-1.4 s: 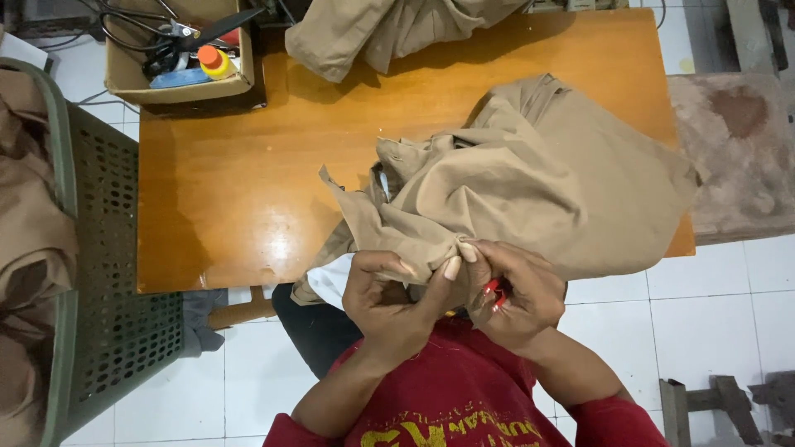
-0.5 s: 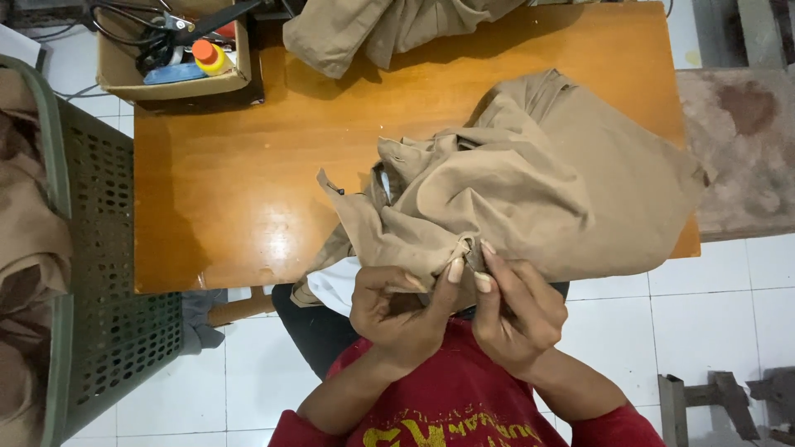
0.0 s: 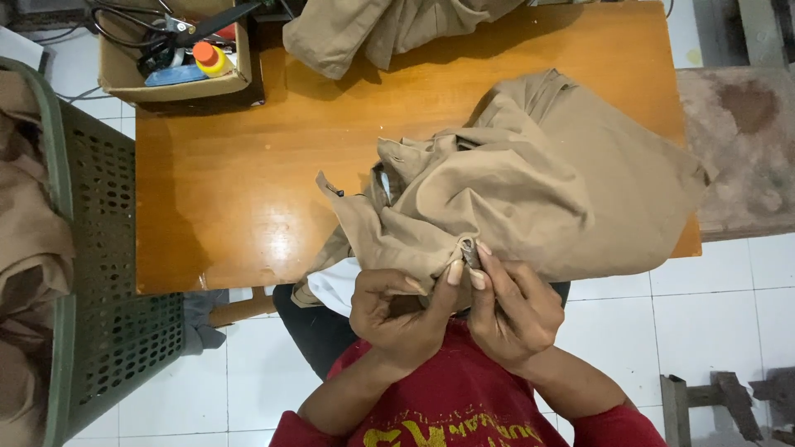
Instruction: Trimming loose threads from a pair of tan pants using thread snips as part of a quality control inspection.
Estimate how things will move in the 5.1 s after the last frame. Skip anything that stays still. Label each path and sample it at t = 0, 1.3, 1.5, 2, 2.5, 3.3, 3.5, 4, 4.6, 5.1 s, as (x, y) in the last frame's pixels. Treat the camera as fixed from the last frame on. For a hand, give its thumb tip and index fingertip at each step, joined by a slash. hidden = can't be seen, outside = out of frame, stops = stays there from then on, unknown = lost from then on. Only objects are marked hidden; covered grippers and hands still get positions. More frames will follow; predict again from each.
red thread snips: (476, 263) (496, 267) (503, 264) (506, 312) (494, 273) (460, 301) (453, 293) (463, 279) (476, 243) (474, 229)
left hand: (453, 270)/(418, 291) (433, 270)/(403, 276) (433, 272)/(403, 278) (422, 268)/(394, 272) (408, 266)/(376, 234) (388, 254)/(371, 251) (391, 252)/(377, 244) (407, 268)/(408, 257) (411, 268)/(416, 253) (402, 251)/(409, 244)
right hand: (483, 271)/(484, 250) (455, 244)/(456, 240) (462, 243)/(463, 245) (463, 326)/(467, 321) (454, 252)/(457, 243) (422, 280)/(441, 250) (426, 266)/(421, 253) (436, 262)/(424, 255) (432, 253)/(437, 259) (427, 229)/(434, 239)

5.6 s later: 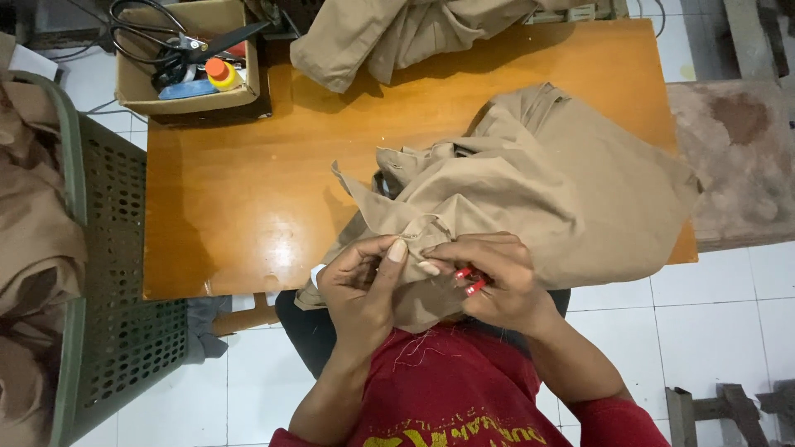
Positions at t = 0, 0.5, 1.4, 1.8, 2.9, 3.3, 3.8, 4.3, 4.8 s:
red thread snips: (465, 281) (451, 282) (442, 286) (454, 286) (455, 283) (470, 264) (487, 283) (475, 293) (486, 264)
left hand: (399, 247)/(398, 236) (420, 255)/(418, 245) (412, 241)/(409, 233) (417, 258)/(412, 245) (419, 249)/(405, 227) (411, 257)/(396, 240) (420, 276)/(389, 254) (419, 273)/(398, 251) (424, 273)/(400, 244)
right hand: (425, 261)/(419, 256) (427, 256)/(424, 258) (423, 256)/(425, 258) (427, 259)/(426, 241) (426, 251)/(424, 242) (452, 265)/(444, 237) (441, 290)/(445, 252) (453, 270)/(432, 262) (437, 263)/(435, 266)

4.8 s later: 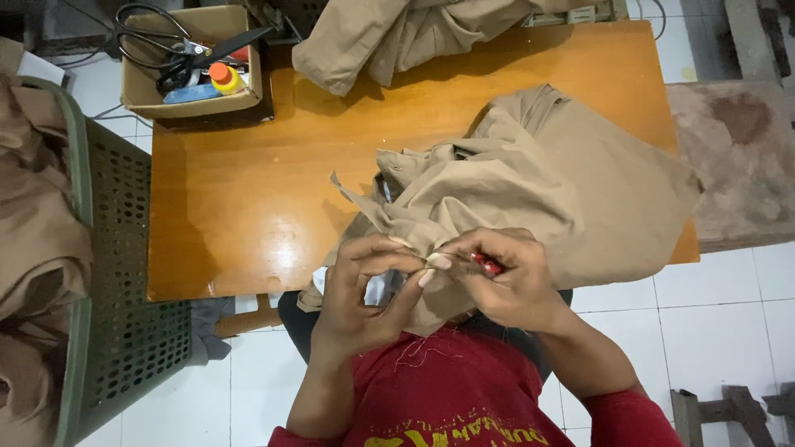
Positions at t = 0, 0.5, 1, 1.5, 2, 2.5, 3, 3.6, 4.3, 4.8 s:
red thread snips: (484, 262) (473, 243) (472, 237) (488, 239) (486, 343) (502, 257) (487, 261) (485, 264) (459, 267) (460, 268)
left hand: (424, 271)/(400, 242) (430, 275)/(406, 247) (425, 271)/(402, 252) (422, 267)/(397, 248) (408, 255)/(376, 241) (418, 255)/(394, 245) (428, 262)/(405, 257) (425, 264)/(405, 261) (430, 271)/(417, 270) (431, 271)/(419, 270)
right hand: (436, 261)/(435, 264) (429, 246)/(440, 262) (433, 235)/(444, 260) (445, 229)/(448, 248) (468, 371)/(469, 361) (453, 259)/(451, 236) (444, 247)/(438, 250) (471, 262)/(458, 240) (459, 268)/(445, 251) (460, 269)/(446, 254)

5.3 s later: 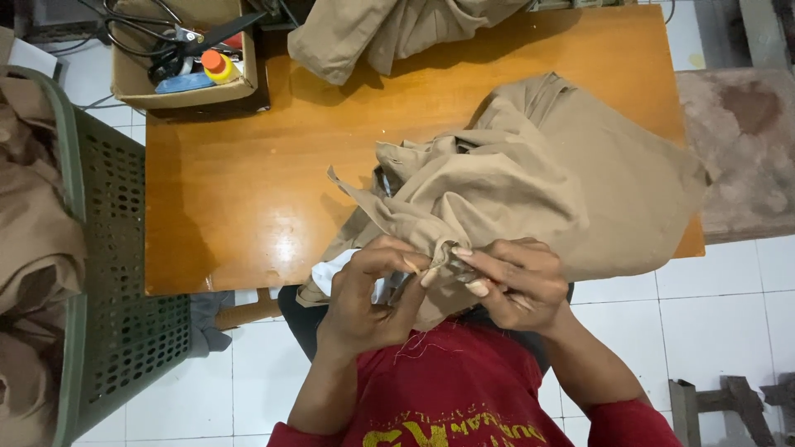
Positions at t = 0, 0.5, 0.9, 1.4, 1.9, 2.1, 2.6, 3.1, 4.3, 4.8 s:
tan pants: (518, 199) (517, 197) (518, 199) (515, 202) (517, 201) (515, 199) (519, 202) (517, 200) (508, 208) (499, 207)
red thread snips: (470, 269) (490, 330) (486, 255) (461, 253) (509, 285) (497, 344) (457, 259) (434, 325) (626, 275) (580, 264)
left hand: (429, 270)/(413, 269) (417, 266)/(398, 254) (418, 266)/(402, 259) (415, 265)/(398, 258) (403, 259)/(376, 244) (387, 253)/(358, 238) (372, 249)/(358, 229) (356, 236)/(323, 198) (320, 199)/(322, 196) (249, 127)/(257, 133)
right hand: (472, 274)/(458, 255) (490, 372)/(459, 319) (459, 250)/(471, 211) (446, 230)/(433, 228) (460, 291)/(460, 295) (477, 360)/(484, 359) (425, 269)/(426, 226) (417, 332)/(416, 322) (554, 230)/(603, 280) (528, 256)/(568, 301)

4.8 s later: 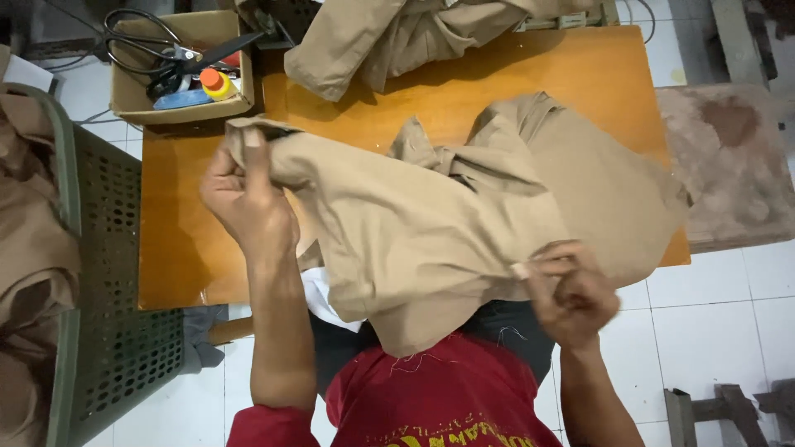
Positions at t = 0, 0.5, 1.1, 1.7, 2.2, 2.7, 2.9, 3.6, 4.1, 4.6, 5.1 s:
tan pants: (491, 217) (515, 215) (506, 216) (502, 215) (499, 215) (499, 214) (498, 214) (501, 214) stops
red thread snips: (569, 271) (517, 259) (478, 242) (511, 268) (495, 271) (467, 282) stops
left hand: (248, 142)/(255, 148) (408, 218)/(405, 230) (371, 230)/(374, 233) (407, 267)/(398, 275) (418, 270)/(404, 276) (428, 268)/(418, 282) (427, 269)/(417, 282) (429, 273)/(412, 289) (430, 271)/(411, 292) (429, 271)/(408, 294) (431, 273)/(419, 286)
right hand: (520, 265)/(560, 309) (439, 243)/(504, 269) (401, 245)/(458, 268) (425, 267)/(487, 291) (491, 290)/(468, 267) (449, 277)/(442, 239) (449, 276)/(437, 240) (450, 276)/(445, 241) stops

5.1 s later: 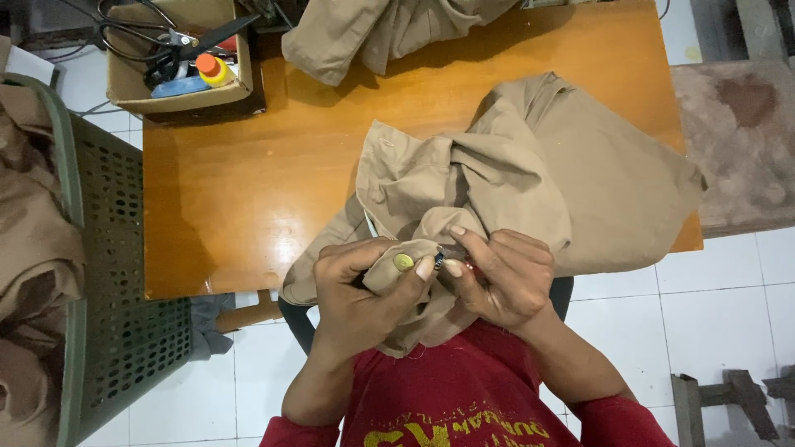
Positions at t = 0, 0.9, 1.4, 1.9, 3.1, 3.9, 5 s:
red thread snips: (468, 264) (471, 268) (468, 268) (464, 263) (485, 251) (483, 233) (450, 274)
left hand: (431, 261)/(419, 274) (427, 258)/(409, 274) (431, 258)/(410, 276) (422, 260)/(402, 282) (403, 236)/(399, 246) (381, 275)/(382, 278) (391, 281)/(379, 295)
right hand: (449, 261)/(446, 228) (452, 264)/(448, 232) (449, 266)/(446, 231) (449, 262)/(445, 229) (461, 261)/(474, 253) (428, 239)/(432, 229) (424, 276)/(445, 270)

